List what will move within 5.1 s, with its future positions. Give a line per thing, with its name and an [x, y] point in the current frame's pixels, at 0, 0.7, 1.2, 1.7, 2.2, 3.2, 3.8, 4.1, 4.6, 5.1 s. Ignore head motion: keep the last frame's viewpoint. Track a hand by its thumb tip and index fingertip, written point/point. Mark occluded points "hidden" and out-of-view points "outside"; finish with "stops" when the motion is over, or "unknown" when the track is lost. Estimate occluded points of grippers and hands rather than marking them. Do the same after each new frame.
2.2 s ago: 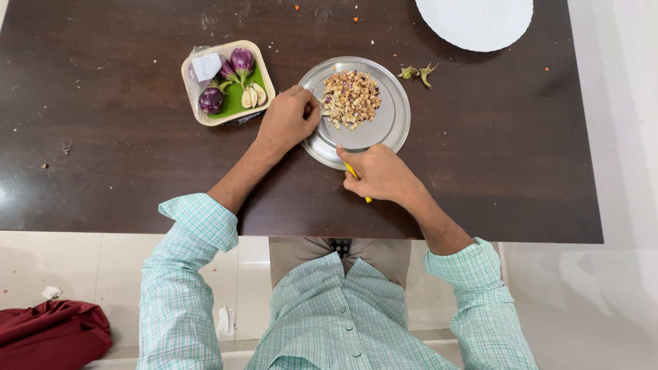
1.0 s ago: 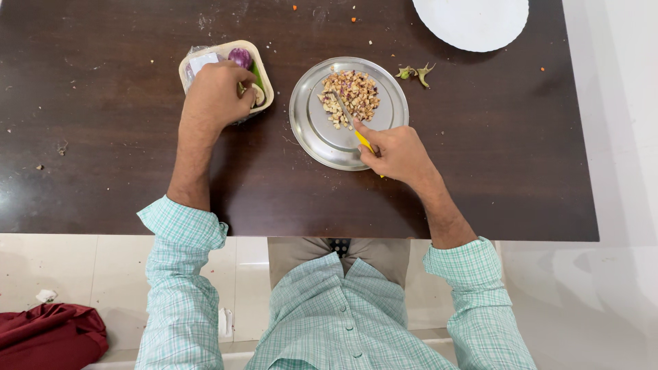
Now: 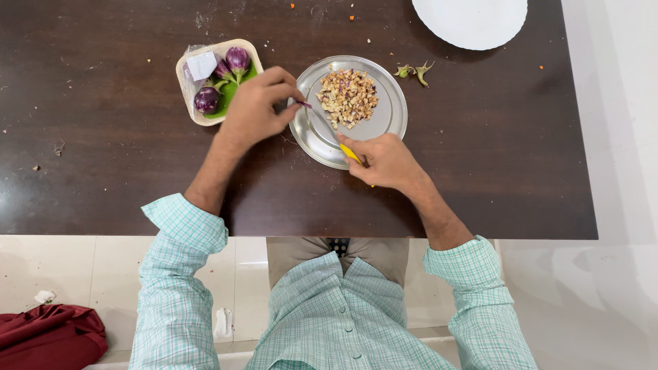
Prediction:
yellow-handled knife: [341, 145] [345, 144] [344, 145] [346, 150] [341, 144] [339, 144] [337, 155] [345, 164] [355, 116] [338, 143]
eggplant slice: [304, 104] [318, 123] [314, 115] [320, 112] [313, 114] [315, 114] [317, 115] [316, 115] stops
left hand: [299, 107]/[299, 100] [319, 136]/[315, 121] [317, 125]/[317, 110] [317, 117]/[315, 114] [313, 119]/[312, 112] [316, 123]/[309, 113] [312, 119]/[310, 113] [314, 123]/[306, 115] [318, 120]/[310, 104] [309, 121]/[308, 108]
right hand: [350, 162]/[337, 136] [352, 159]/[340, 134] [351, 160]/[339, 136] [354, 165]/[340, 142] [348, 161]/[337, 136] [343, 161]/[333, 134] [342, 171]/[331, 140] [351, 183]/[341, 154] [357, 134]/[351, 104] [344, 160]/[334, 132]

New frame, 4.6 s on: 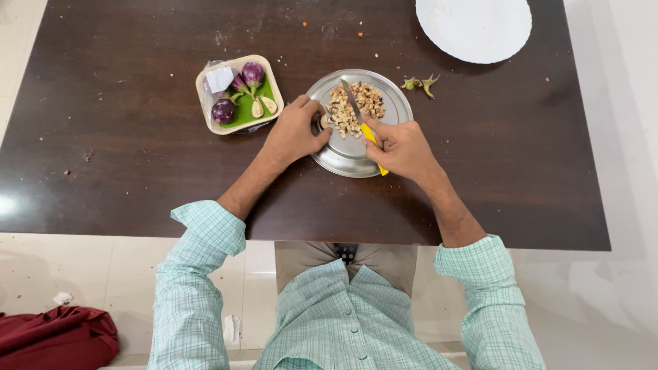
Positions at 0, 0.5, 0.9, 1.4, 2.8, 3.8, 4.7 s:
yellow-handled knife: [364, 125] [348, 151] [346, 152] [347, 165] [343, 158] [341, 161] [344, 152]
left hand: [329, 129]/[321, 115] [320, 130]/[319, 118] [324, 127]/[321, 119] [324, 125]/[320, 121] [321, 126]/[320, 121] [320, 125]/[318, 119] [314, 140]/[320, 108]
right hand: [366, 142]/[360, 114] [354, 167]/[344, 141] [349, 168]/[342, 143] [353, 181]/[341, 155] [346, 172]/[337, 145] [347, 178]/[336, 151] [348, 166]/[341, 141]

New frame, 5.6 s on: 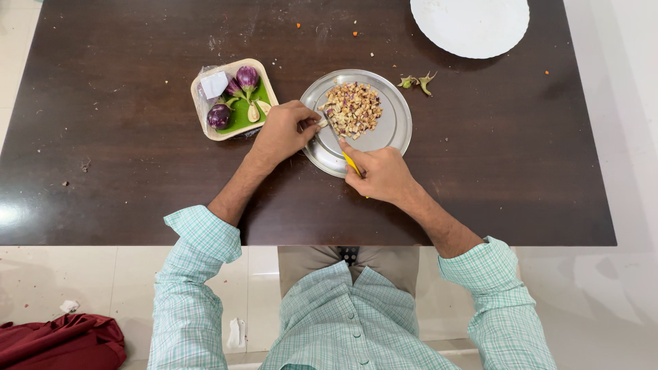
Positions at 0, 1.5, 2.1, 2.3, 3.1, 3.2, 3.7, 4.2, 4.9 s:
yellow-handled knife: [343, 152] [339, 155] [347, 153] [340, 154] [338, 154] [337, 155] [338, 169] [353, 146] [364, 123]
left hand: [318, 127]/[318, 117] [314, 128]/[315, 120] [315, 128]/[314, 119] [315, 127]/[314, 120] [313, 125]/[314, 119] [313, 126]/[314, 120] [314, 119]/[320, 113] [306, 113]/[317, 104] [310, 116]/[320, 105]
right hand: [349, 168]/[339, 142] [345, 169]/[335, 145] [353, 169]/[342, 143] [347, 171]/[337, 146] [342, 169]/[333, 144] [341, 170]/[332, 144] [344, 180]/[330, 157] [361, 158]/[348, 136] [379, 133]/[372, 121]

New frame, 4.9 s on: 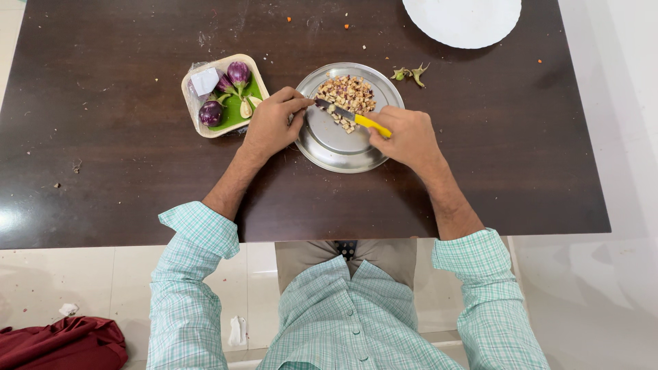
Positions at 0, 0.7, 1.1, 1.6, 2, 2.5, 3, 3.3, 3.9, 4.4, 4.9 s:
yellow-handled knife: [357, 118] [364, 109] [365, 99] [365, 98] [365, 100] [445, 44] [452, 23] [442, 55] [399, 100] [399, 101] [427, 93]
round steel plate: [350, 117] [350, 117] [350, 117] [350, 117] [350, 117] [350, 117] [350, 117] [350, 117] [350, 119] [346, 113] [357, 102]
white plate: [462, 10] [462, 10] [462, 10] [462, 10] [462, 10] [462, 10] [461, 6] [461, 32] [472, 48] stops
pile of chopped eggplant: [345, 100] [345, 100] [345, 100] [345, 100] [345, 100] [345, 100] [345, 100] [345, 100] [348, 101] [344, 96] [356, 82]
left hand: [302, 112]/[312, 102] [301, 108]/[306, 81] [309, 120]/[307, 77] [306, 108]/[292, 64] [332, 94]/[328, 56] [290, 88]/[291, 82] [291, 95]/[295, 87] [290, 92]/[294, 83] [293, 94]/[292, 93] [289, 81]/[291, 82] [309, 57]/[310, 61]
right hand: [372, 128]/[365, 116] [381, 117]/[378, 104] [385, 108]/[379, 95] [386, 105]/[378, 94] [383, 106]/[379, 95] [448, 66]/[443, 72] [458, 38]/[467, 39] [451, 70]/[459, 72] [408, 113]/[408, 122] [407, 115]/[407, 124] [437, 112]/[437, 115]

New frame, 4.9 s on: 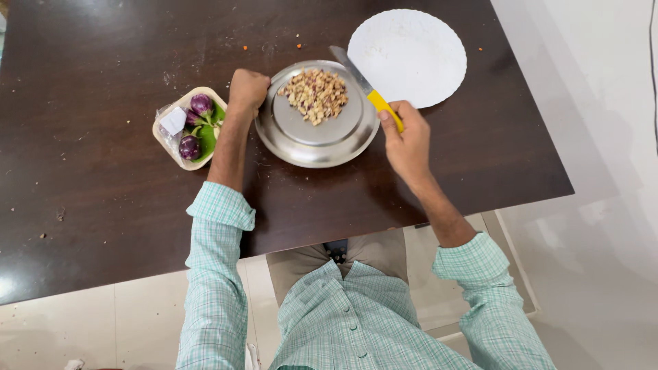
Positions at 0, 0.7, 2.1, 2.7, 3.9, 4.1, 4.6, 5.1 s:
yellow-handled knife: [372, 95] [446, 71] [448, 45] [456, 42] [461, 48] [447, 57] [457, 65] [457, 72]
round steel plate: [317, 113] [401, 79] [402, 87] [395, 77] [392, 51] [391, 52] [381, 53] [377, 52]
pile of chopped eggplant: [315, 95] [418, 49] [432, 37] [455, 40] stops
left hand: [267, 78]/[269, 82] [356, 38]/[353, 46] [359, 43]/[354, 49] [359, 23]/[353, 28] outside/[347, 0] [345, 1]/[347, 9] [334, 6]/[335, 11] [328, 9]/[329, 17]
right hand: [384, 110]/[386, 114] [460, 81]/[466, 71] [459, 55]/[464, 46] [468, 54]/[474, 44] [467, 62]/[471, 57] [450, 72]/[455, 67] [460, 78]/[466, 71] [463, 87]/[467, 80]

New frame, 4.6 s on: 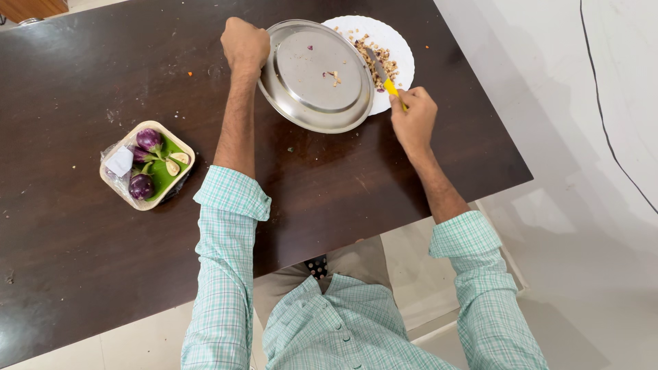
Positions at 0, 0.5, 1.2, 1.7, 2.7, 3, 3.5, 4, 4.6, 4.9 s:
yellow-handled knife: [388, 82] [385, 92] [354, 90] [381, 94] [374, 91] [366, 95] [363, 98] [363, 100] [410, 141] [388, 117]
round steel plate: [315, 76] [309, 76] [313, 81] [298, 80] [273, 112] [254, 142] [263, 157] stops
left hand: [256, 34]/[259, 39] [250, 39]/[253, 46] [258, 39]/[257, 44] [235, 42]/[236, 46] [212, 78]/[218, 84] [199, 108]/[203, 110] [212, 122]/[211, 122] [211, 123]/[209, 123] [202, 125]/[195, 122] [186, 136]/[179, 129]
right hand: [392, 94]/[397, 87] [393, 106]/[396, 99] [364, 106]/[367, 97] [389, 110]/[393, 104] [381, 104]/[385, 96] [375, 107]/[378, 99] [372, 110]/[375, 101] [373, 112]/[377, 104] [426, 151]/[423, 139] [407, 129]/[398, 119]

